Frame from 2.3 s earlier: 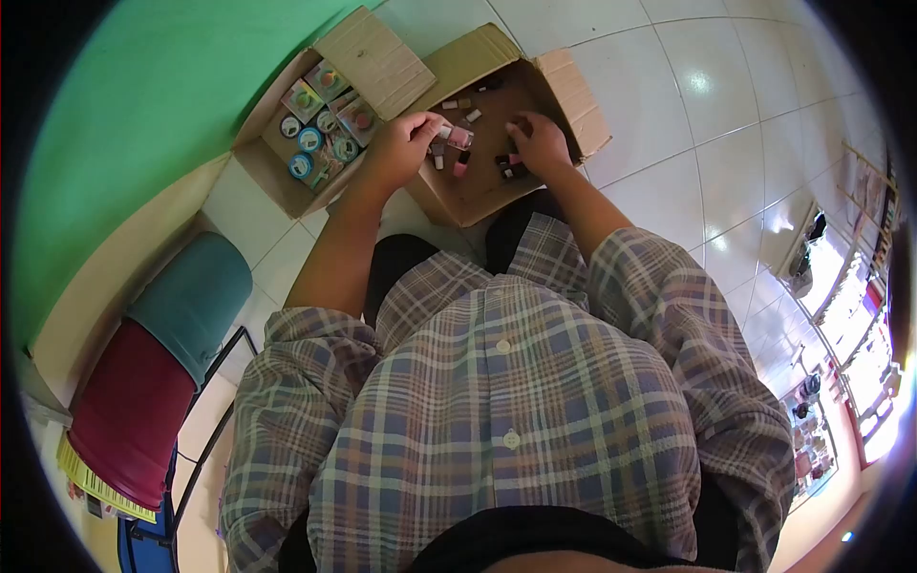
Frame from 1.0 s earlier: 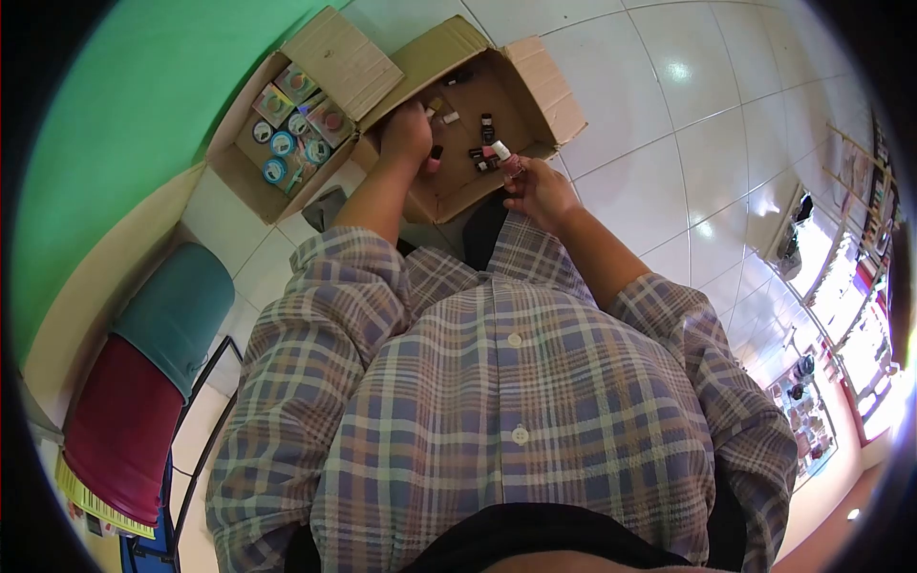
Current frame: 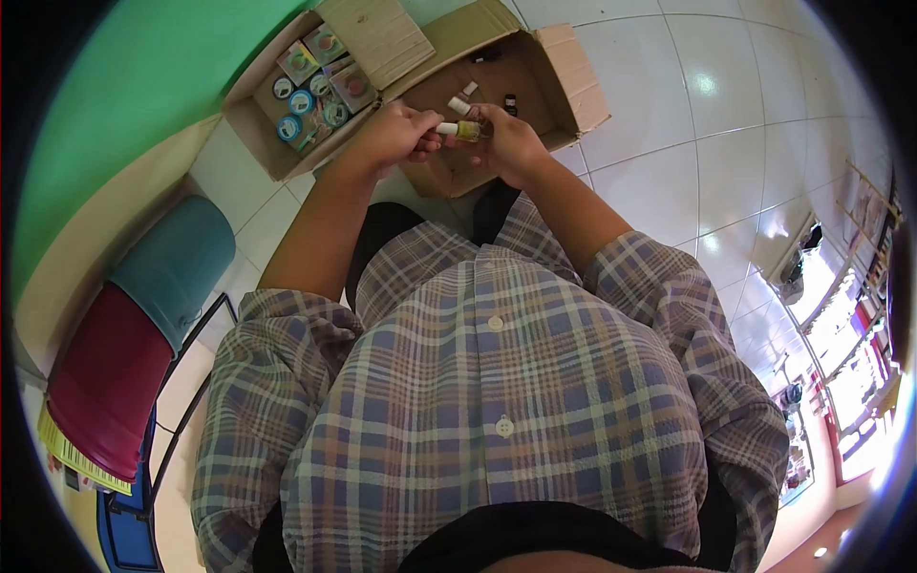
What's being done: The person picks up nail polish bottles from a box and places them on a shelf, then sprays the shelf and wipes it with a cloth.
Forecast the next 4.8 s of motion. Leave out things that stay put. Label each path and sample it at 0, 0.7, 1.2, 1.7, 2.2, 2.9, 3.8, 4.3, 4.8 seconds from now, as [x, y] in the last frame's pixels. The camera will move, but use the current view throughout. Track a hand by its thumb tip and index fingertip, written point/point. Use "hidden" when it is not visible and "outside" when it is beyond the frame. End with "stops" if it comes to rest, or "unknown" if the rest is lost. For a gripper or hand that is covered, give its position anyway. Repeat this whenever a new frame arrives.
mauve nail polish with white cap: [467, 92] [467, 92] [467, 92] [478, 79] [468, 86] [454, 101] [403, 183] [401, 171] [402, 172]
yellow nail polish with white cap: [460, 130] [477, 122] [504, 120] [540, 129] [531, 131] [509, 131] [487, 87] stops
dusty pink nail polish with white cap: [464, 109] [489, 109] [508, 109] [548, 119] [538, 121] [519, 120] [481, 73] stops
dark plum nail polish with black cap: [486, 56] [486, 56] [486, 56] [486, 56] [486, 56] [486, 56] [503, 37] [516, 56] [508, 66]
left hand: [441, 115]/[439, 129] [482, 96]/[471, 103] [453, 94]/[436, 90] [475, 83]/[483, 83] [450, 80]/[489, 85] [459, 94]/[465, 105] [398, 180]/[411, 174] [399, 169]/[413, 164] [399, 170]/[412, 164]
right hand: [484, 106]/[465, 111] [492, 103]/[465, 114] [521, 112]/[498, 113] [559, 125]/[541, 125] [549, 126]/[526, 125] [528, 121]/[514, 123] [507, 55]/[504, 37] [517, 53]/[517, 43] [525, 70]/[529, 59]

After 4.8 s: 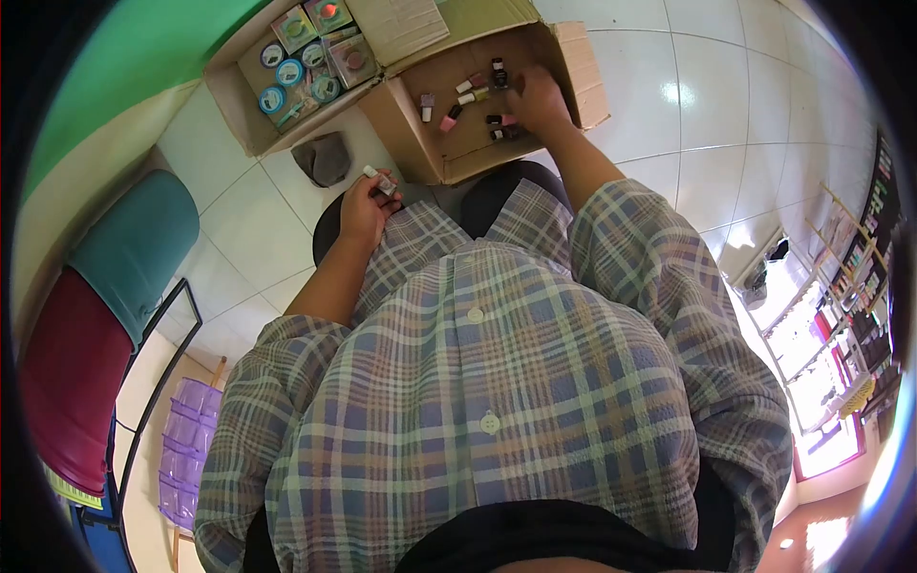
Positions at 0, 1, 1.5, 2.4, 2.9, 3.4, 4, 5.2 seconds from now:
mauve nail polish with white cap: [380, 180] [377, 180] [378, 179] [417, 139] [350, 37] hidden hidden hidden
left hand: [374, 175]/[387, 171] [371, 174]/[384, 171] [372, 174]/[386, 171] [406, 138]/[417, 122] [354, 84]/[345, 16] unknown
right hand: [513, 83]/[518, 73] [501, 108]/[506, 97] [504, 137]/[506, 122] [449, 131]/[448, 121] [388, 88]/[357, 20] unknown

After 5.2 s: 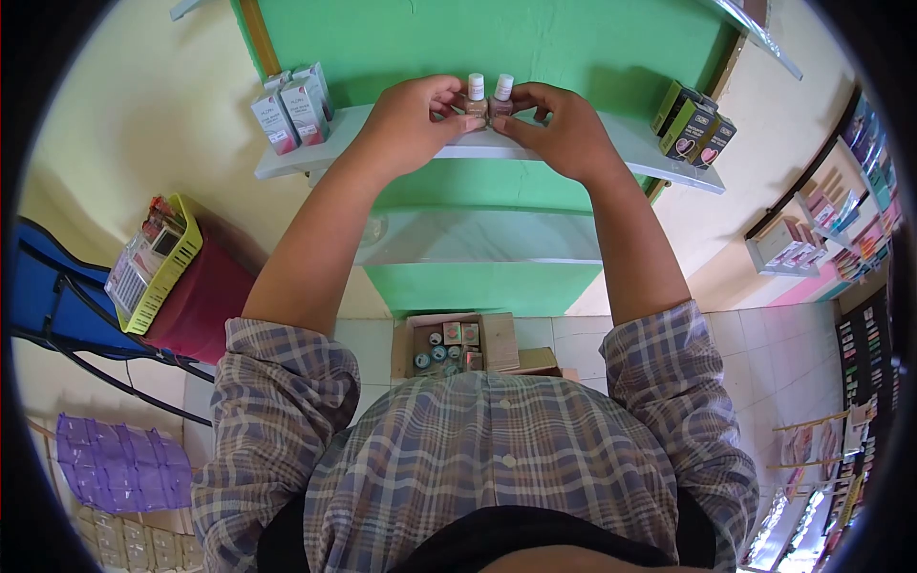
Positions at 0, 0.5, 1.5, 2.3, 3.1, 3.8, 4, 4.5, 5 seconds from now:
mauve nail polish with white cap: [502, 100] [495, 100] [474, 92] stops
beige nail polish with white cap: [476, 100] [469, 100] [451, 99] stops
pink nail polish with black cap: [522, 407] [522, 407] [522, 407] [522, 407] [537, 384] [556, 352] [567, 322] [592, 243] [550, 98]
pink nail polish with black cap: [556, 400] [556, 400] [556, 400] [556, 400] [561, 409] [584, 375] [609, 340] [619, 251] [576, 86]
left hand: [476, 123]/[469, 96] [466, 123]/[465, 101] [441, 163]/[422, 113] [509, 384]/[505, 382] [532, 421]/[528, 414] [555, 346]/[570, 344] [572, 317]/[583, 315] [595, 264]/[595, 240] [546, 106]/[537, 86]
right hand: [496, 127]/[509, 102] [490, 127]/[503, 102] [570, 172]/[594, 144] [588, 402]/[583, 410] [564, 418]/[566, 412] [581, 378]/[581, 378] [610, 345]/[602, 337] [617, 274]/[614, 236] [577, 105]/[594, 67]

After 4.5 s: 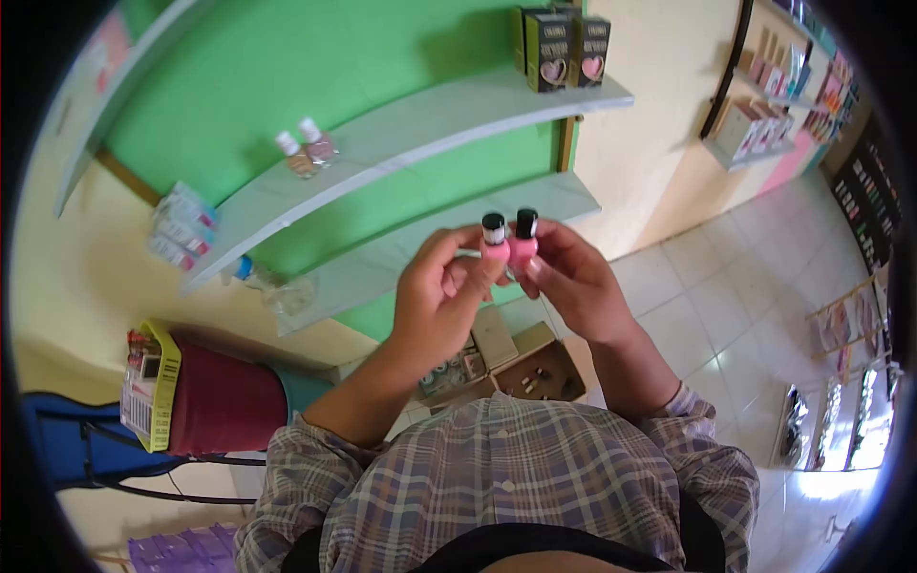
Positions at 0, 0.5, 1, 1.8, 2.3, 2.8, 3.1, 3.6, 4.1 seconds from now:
pink nail polish with black cap: [494, 241] [418, 110] [433, 109] [450, 89] [446, 84] stops
pink nail polish with black cap: [523, 241] [443, 89] [465, 97] [475, 84] [475, 84] [464, 78] stops
left hand: [499, 261]/[495, 237] [414, 118]/[402, 101] [433, 117]/[418, 101] [444, 109]/[441, 99] unknown
right hand: [526, 264]/[514, 227] [445, 108]/[455, 65] [453, 127]/[472, 81] [475, 103]/[481, 82] [475, 104]/[481, 78] [498, 106]/[508, 76] [582, 254]/[600, 254] [575, 397]/[584, 396] [548, 401]/[550, 393]

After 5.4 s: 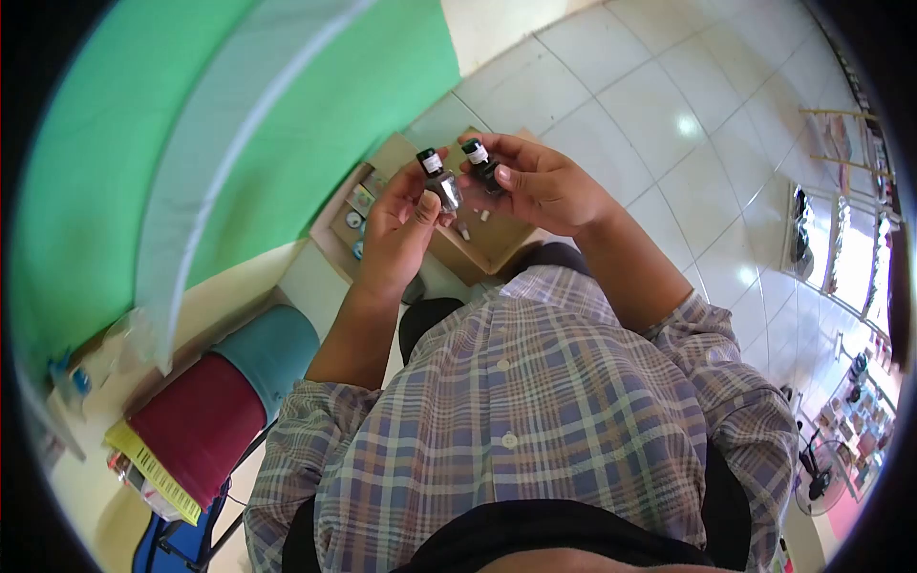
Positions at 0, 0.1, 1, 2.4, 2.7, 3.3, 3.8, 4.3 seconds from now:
dark gray nail polish with black cap: [440, 179] [425, 180] [135, 303] hidden hidden hidden hidden hidden
black nail polish with black cap: [483, 168] [482, 150] [185, 147] hidden hidden hidden hidden hidden
left hand: [431, 191]/[443, 157] [409, 188]/[420, 149] [210, 222]/[170, 157] unknown
right hand: [498, 169]/[466, 142] [498, 154]/[464, 131] [226, 153]/[204, 100] unknown

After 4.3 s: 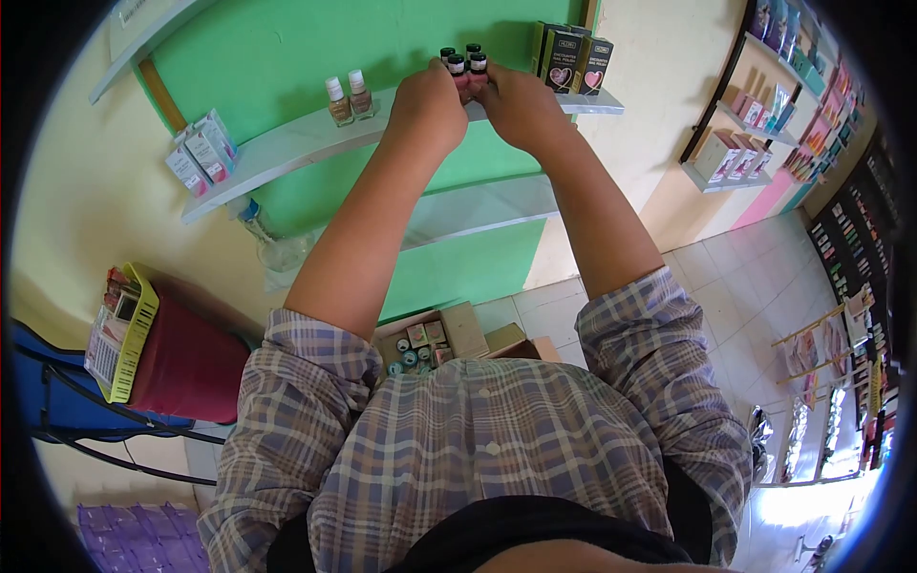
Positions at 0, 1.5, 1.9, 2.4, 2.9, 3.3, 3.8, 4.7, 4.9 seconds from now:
pink nail polish with black cap: [477, 74] [498, 73] [496, 73] [491, 74] stops
left hand: [458, 94]/[444, 83] [479, 90]/[442, 62] [470, 87]/[443, 70] [468, 95]/[441, 76] [432, 57]/[437, 36] [430, 30]/[431, 24] [446, 49]/[447, 45] [436, 50]/[447, 43] [437, 46]/[447, 37]
right hand: [478, 89]/[481, 64] [490, 87]/[513, 79] [486, 90]/[507, 72] [485, 94]/[499, 75] [524, 49]/[512, 16] [497, 28]/[484, 22] [483, 41]/[472, 41] [486, 49]/[474, 41] [486, 49]/[473, 41]

